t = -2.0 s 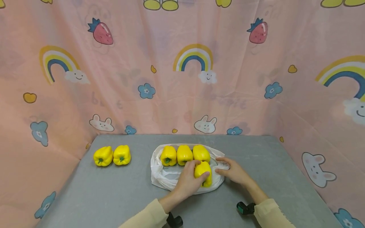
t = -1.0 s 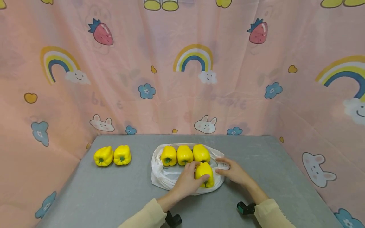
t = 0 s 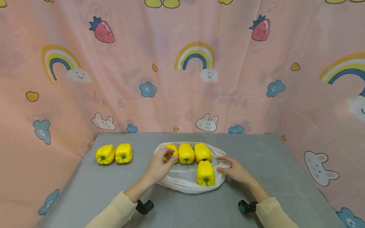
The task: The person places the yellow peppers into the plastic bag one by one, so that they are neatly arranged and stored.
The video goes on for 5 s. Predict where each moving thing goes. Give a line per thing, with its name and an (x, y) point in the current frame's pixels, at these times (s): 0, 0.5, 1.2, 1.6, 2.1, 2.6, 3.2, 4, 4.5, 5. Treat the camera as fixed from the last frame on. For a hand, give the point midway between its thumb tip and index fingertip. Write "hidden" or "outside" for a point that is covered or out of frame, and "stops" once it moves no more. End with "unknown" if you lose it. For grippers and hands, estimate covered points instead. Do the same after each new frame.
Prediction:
yellow bell pepper: (124, 153) (124, 153) (124, 153) (124, 153) (124, 153) (126, 154) (126, 155) (137, 151) (145, 149) (156, 146)
left hand: (182, 155) (164, 146) (141, 140) (132, 139) (128, 142) (132, 146) (134, 147) (146, 145) (154, 144) (165, 143)

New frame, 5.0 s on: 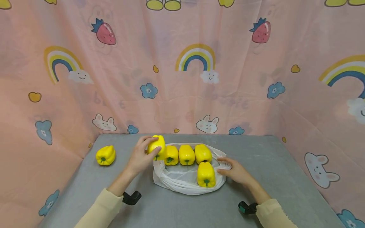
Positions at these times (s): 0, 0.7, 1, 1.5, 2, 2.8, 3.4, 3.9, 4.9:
yellow bell pepper: (157, 147) (177, 159) (182, 165) (187, 172) (189, 175) stops
left hand: (165, 143) (185, 155) (190, 159) (195, 165) (196, 166) (197, 167) (187, 162) (166, 153) (125, 141)

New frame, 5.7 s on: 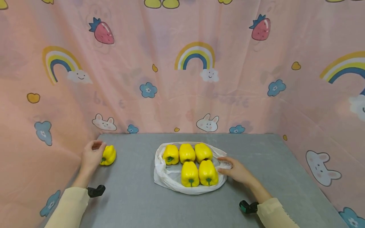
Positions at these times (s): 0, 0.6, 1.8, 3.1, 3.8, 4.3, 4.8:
yellow bell pepper: (107, 155) (107, 155) (113, 156) (145, 147) (163, 153) (173, 161) (171, 169)
left hand: (110, 142) (109, 148) (119, 148) (151, 141) (169, 147) (178, 156) (177, 161)

